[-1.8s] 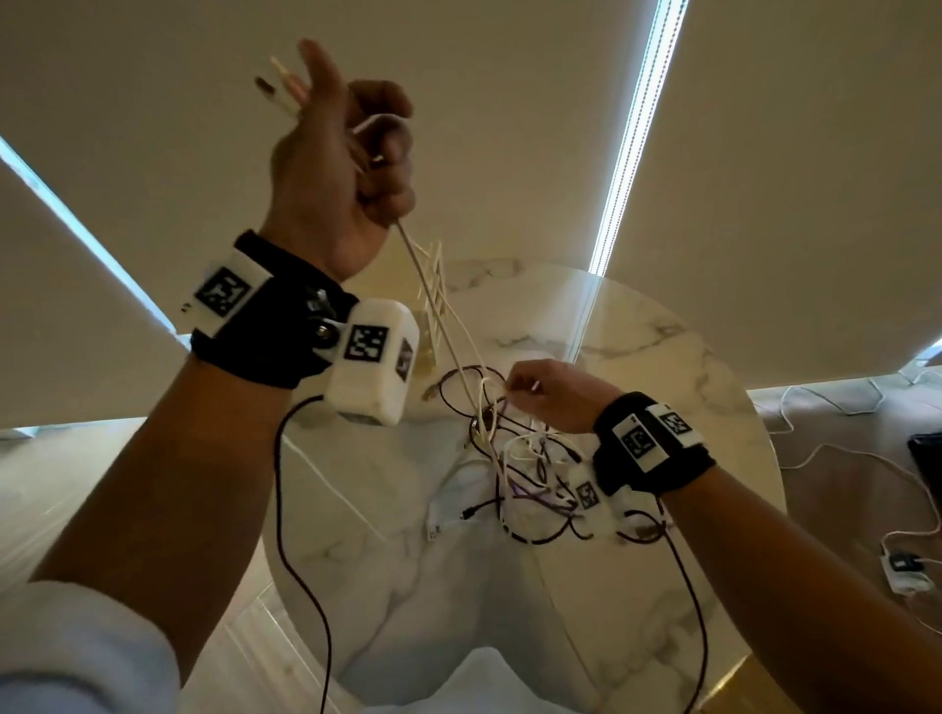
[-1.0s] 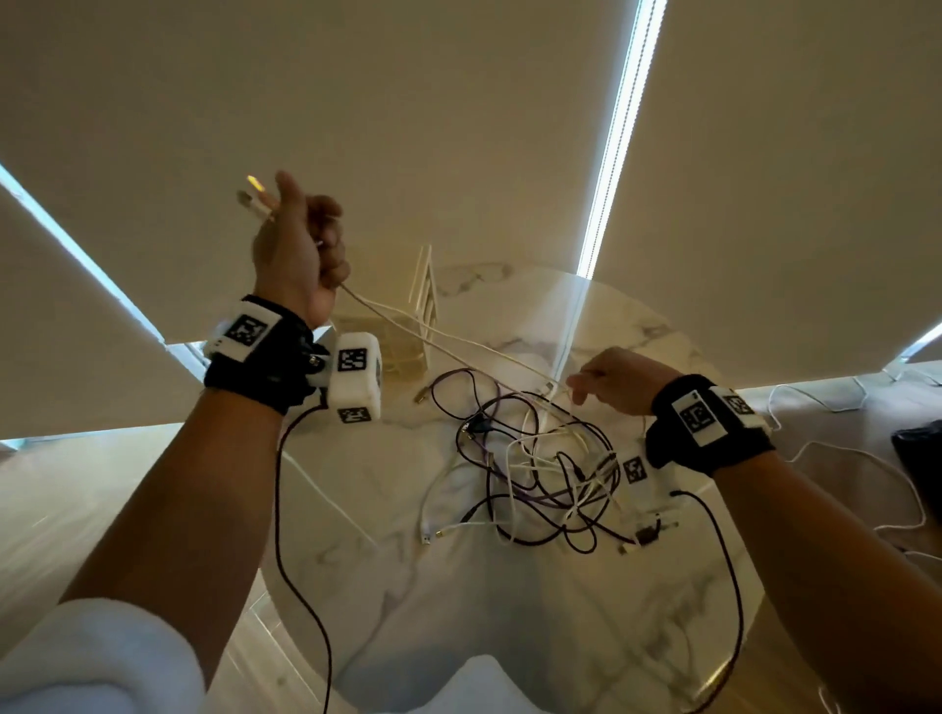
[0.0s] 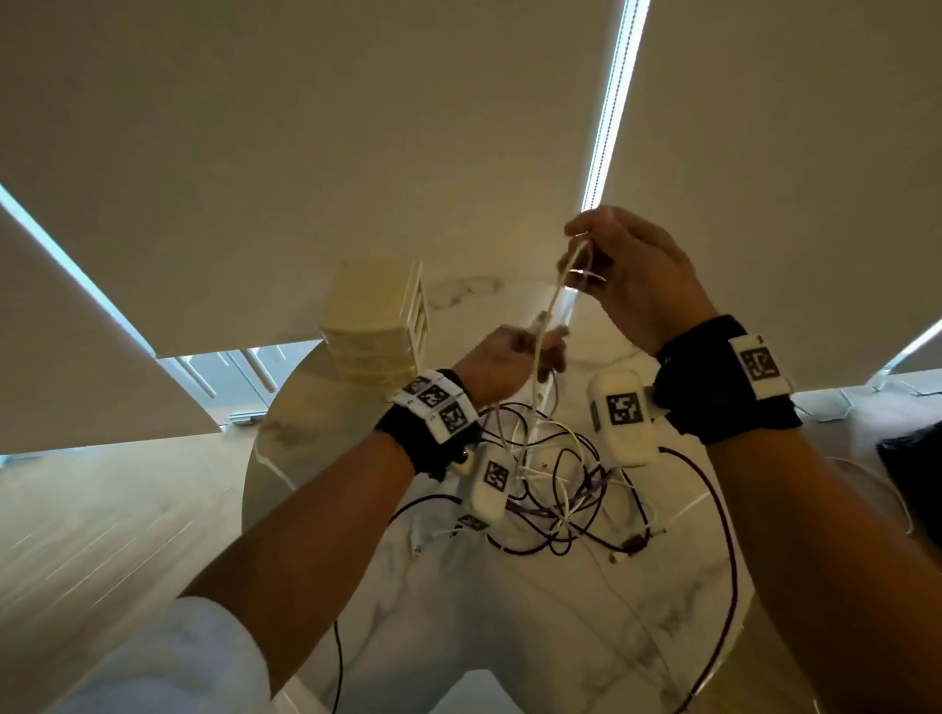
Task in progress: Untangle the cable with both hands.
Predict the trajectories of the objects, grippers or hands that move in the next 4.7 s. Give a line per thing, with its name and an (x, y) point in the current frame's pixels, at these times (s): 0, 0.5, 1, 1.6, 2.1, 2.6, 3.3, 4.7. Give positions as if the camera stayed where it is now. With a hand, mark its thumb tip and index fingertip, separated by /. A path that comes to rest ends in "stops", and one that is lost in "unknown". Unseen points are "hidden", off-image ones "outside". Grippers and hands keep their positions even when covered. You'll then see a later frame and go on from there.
bunch of white USB cables: (542, 339) (471, 351) (499, 377) (442, 382) (572, 392) (722, 381) (726, 442) (501, 432)
tangle of dark cables: (556, 483) (529, 460) (551, 459) stops
left hand: (556, 347)/(563, 368) (423, 196)/(447, 197) (546, 307)/(555, 338) (472, 345)/(461, 355) (584, 253)/(596, 295) (732, 213)/(748, 272) (700, 282)/(717, 321) (493, 324)/(506, 356)
right hand: (591, 212)/(568, 232) (570, 395)/(581, 416) (566, 318)/(566, 304) (699, 317)/(680, 322) (601, 360)/(631, 306) (736, 429)/(745, 453) (754, 546)/(754, 558) (654, 451)/(634, 442)

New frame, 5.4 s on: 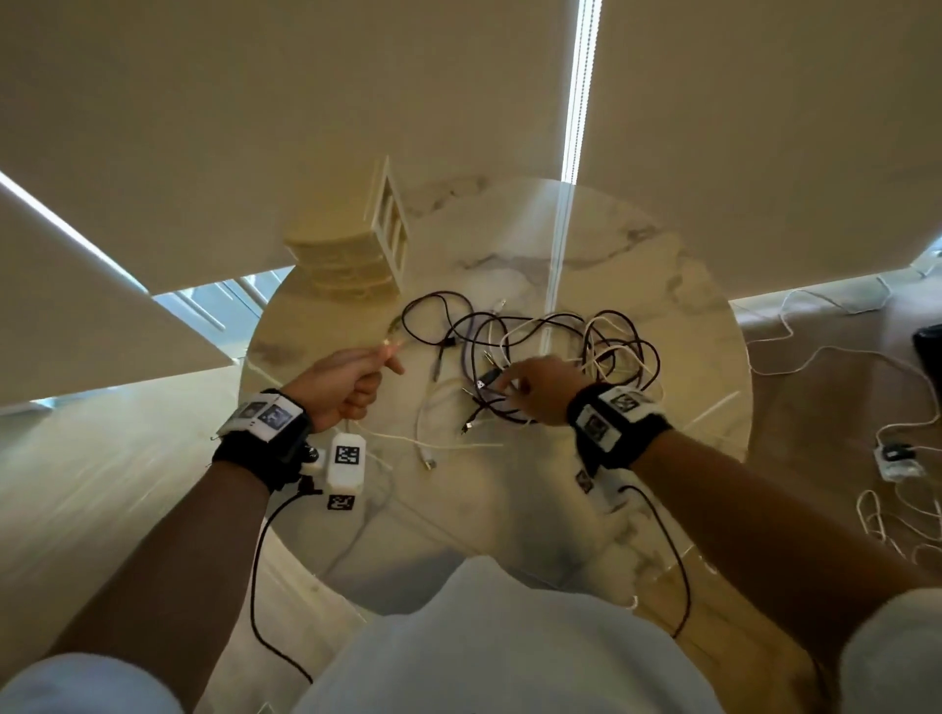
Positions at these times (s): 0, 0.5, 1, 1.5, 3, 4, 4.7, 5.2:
bunch of white USB cables: (390, 437) (357, 470) (350, 448) (395, 412) (444, 381) (505, 295) (389, 313) (453, 345)
tangle of dark cables: (545, 353) (498, 358) (498, 358) (498, 358) (498, 358) (530, 330) (524, 344) (506, 371)
left hand: (388, 341)/(398, 369) (358, 388)/(356, 416) (350, 373)/(369, 377) (395, 332)/(409, 336) (429, 258)/(433, 239) (510, 255)/(522, 274) (343, 174)/(361, 193) (450, 208)/(471, 215)
right hand: (513, 388)/(498, 382) (465, 393)/(457, 367) (425, 403)/(417, 405) (402, 335)/(389, 342) (553, 234)/(540, 245) (517, 191)/(508, 176) (611, 266)/(623, 289) (600, 246)/(586, 260)

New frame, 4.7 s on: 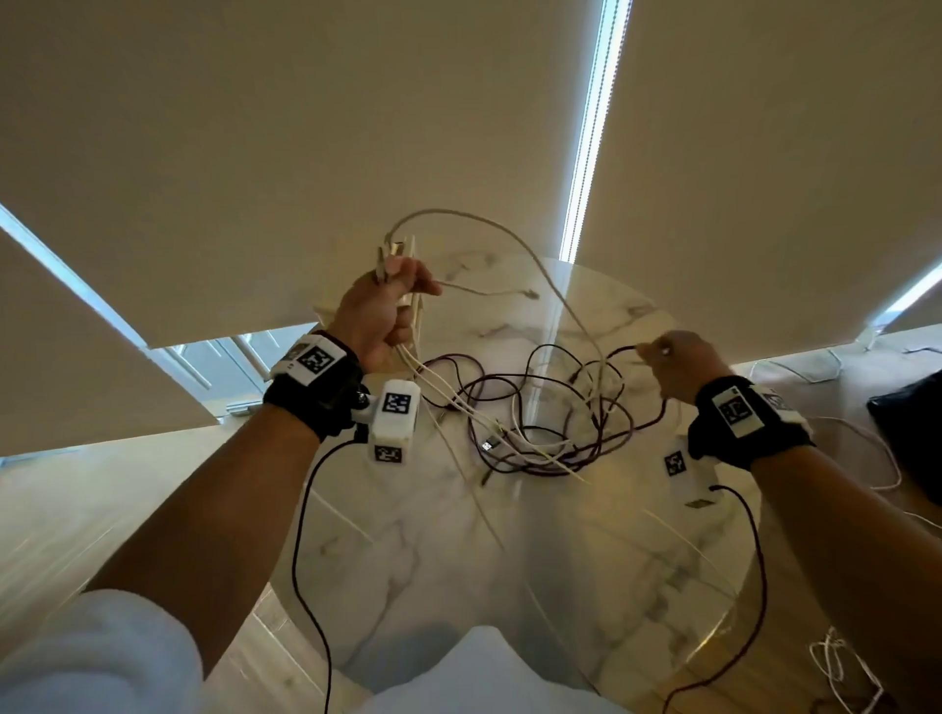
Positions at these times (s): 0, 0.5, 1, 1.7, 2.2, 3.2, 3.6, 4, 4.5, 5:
bunch of white USB cables: (442, 386) (501, 417) (631, 395) (700, 448) (564, 517) (493, 477) (478, 479) (474, 482) (467, 482) (482, 475)
tangle of dark cables: (545, 412) (522, 436) stops
left hand: (408, 260)/(425, 278) (507, 293)/(522, 299) (676, 265)/(705, 313) (712, 356)/(719, 364) (549, 387)/(589, 423) (495, 386)/(511, 401) (478, 407)/(492, 389) (451, 396)/(459, 395) (427, 392)/(418, 402) (468, 389)/(481, 394)
right hand: (635, 345)/(647, 366) (634, 330)/(622, 342) (594, 439)/(607, 440) (721, 489)/(714, 500) (557, 364)/(536, 349) (497, 386)/(489, 359) (471, 382)/(470, 381) (554, 392)/(539, 370) (525, 390)/(526, 392) (474, 406)/(471, 402)

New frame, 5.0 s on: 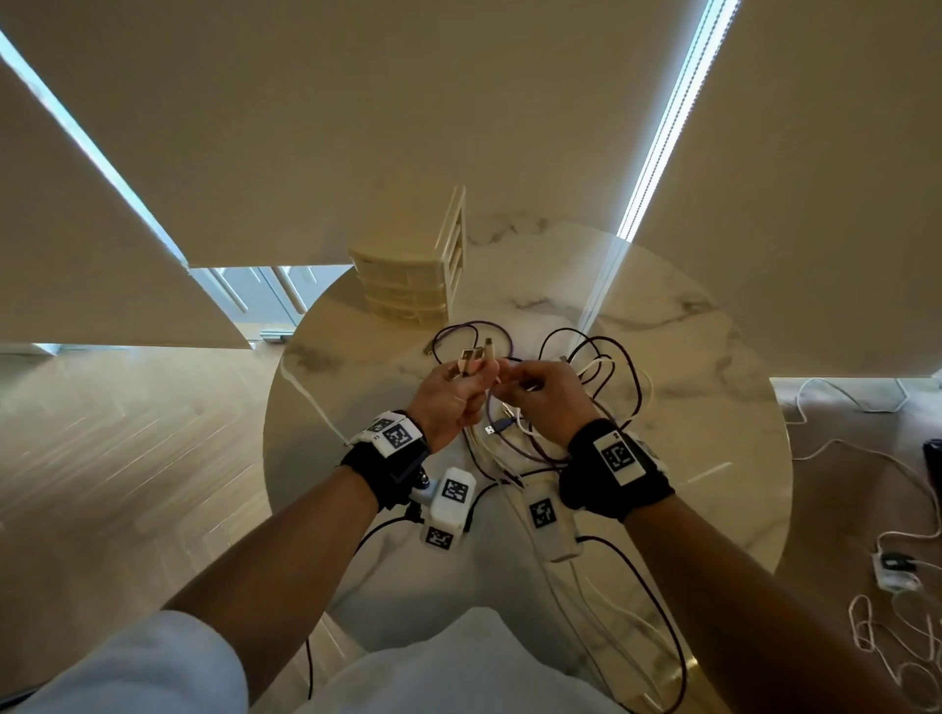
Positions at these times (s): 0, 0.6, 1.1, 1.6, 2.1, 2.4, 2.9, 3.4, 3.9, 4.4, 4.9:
bunch of white USB cables: (493, 456) (527, 379) (503, 392) (541, 411) (539, 406) (526, 382) (451, 375) (477, 376) (516, 376) (530, 394) (526, 378)
tangle of dark cables: (567, 383) (555, 426) (566, 397) (580, 367) (559, 391) (555, 377) (528, 328) (510, 370) (557, 348) (559, 359) (549, 361)
left hand: (493, 365)/(507, 373) (483, 219)/(491, 260) (519, 239)/(483, 254) (571, 325)/(554, 328) (586, 295)/(583, 313) (533, 237)/(544, 257) (412, 194)/(430, 208) (493, 206)/(505, 228) (572, 292)/(584, 273) (560, 272)/(559, 282) (552, 256)/(558, 266)
right hand: (497, 384)/(494, 379) (589, 357)/(585, 366) (628, 335)/(625, 338) (654, 287)/(649, 278) (606, 259)/(618, 236) (603, 304)/(586, 316) (706, 319)/(707, 317) (513, 310)/(508, 316) (578, 257)/(567, 279) (574, 244)/(582, 199) (540, 281)/(543, 235)

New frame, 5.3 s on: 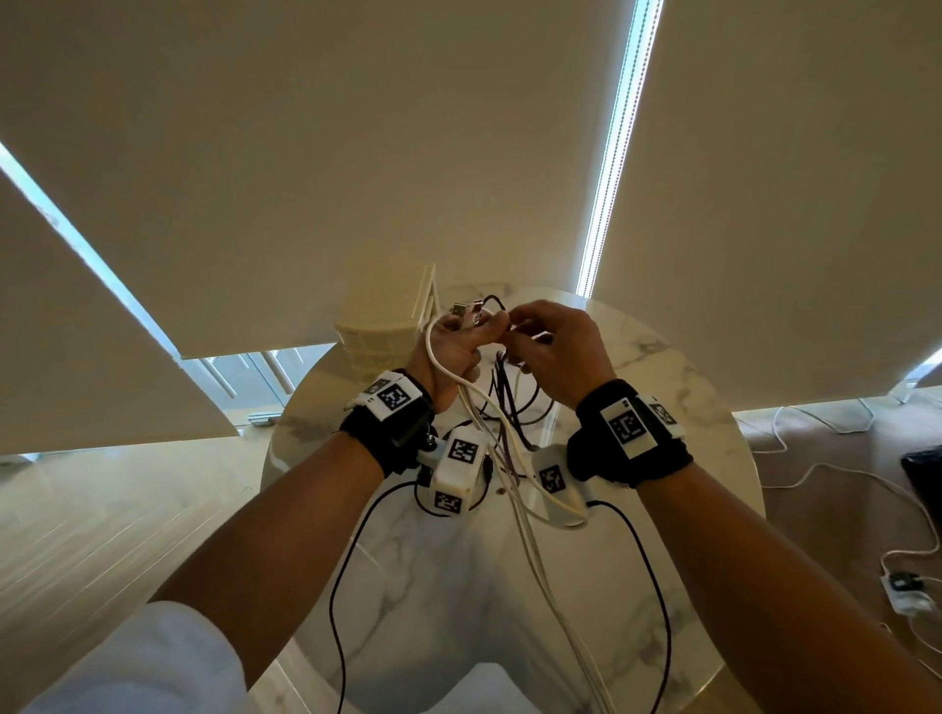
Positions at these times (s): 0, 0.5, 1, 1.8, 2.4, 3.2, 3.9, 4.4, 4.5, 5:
bunch of white USB cables: (490, 420) (448, 400) (453, 388) (502, 416) (456, 428) (489, 432) (530, 456) (519, 464) (513, 465) (508, 446)
tangle of dark cables: (508, 397) (542, 372) (524, 403) (524, 428) (509, 415) (558, 427) stops
left hand: (506, 317)/(495, 327) (424, 282)/(421, 288) (443, 268)/(448, 276) (512, 354)/(510, 355) (424, 307)/(418, 315) (488, 313)/(484, 324) (512, 338)/(529, 347) (489, 337)/(507, 346) (483, 336)/(501, 345) (504, 356)/(512, 362)
right hand: (500, 331)/(501, 319) (631, 343)/(625, 346) (616, 320)/(628, 294) (508, 373)/(504, 369) (555, 415)/(560, 429) (499, 373)/(494, 371) (656, 324)/(644, 331) (521, 469)/(527, 439) (518, 469)/(524, 442) (583, 402)/(582, 380)

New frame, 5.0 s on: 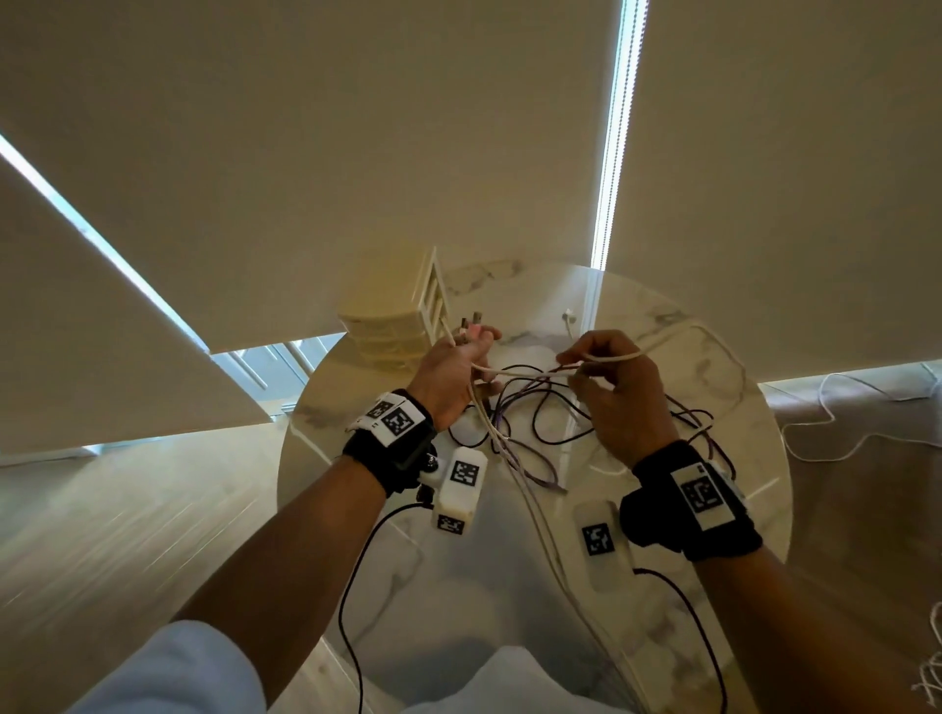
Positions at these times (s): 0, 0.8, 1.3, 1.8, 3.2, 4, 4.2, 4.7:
bunch of white USB cables: (497, 427) (524, 471) (487, 432) (596, 455) (611, 465) (652, 363) (758, 402) (866, 464)
left hand: (493, 335)/(501, 341) (534, 320)/(536, 358) (419, 292)/(432, 293) (589, 324)/(600, 339) (622, 373)/(636, 377) (619, 203)/(589, 251) (743, 242)/(705, 295) (849, 282)/(803, 332)
right hand: (574, 379)/(570, 356) (557, 391)/(533, 374) (703, 407)/(699, 366) (662, 353)/(655, 324) (628, 328)/(609, 330) (670, 441)/(677, 465) (854, 481)/(836, 492) (922, 584)/(916, 609)

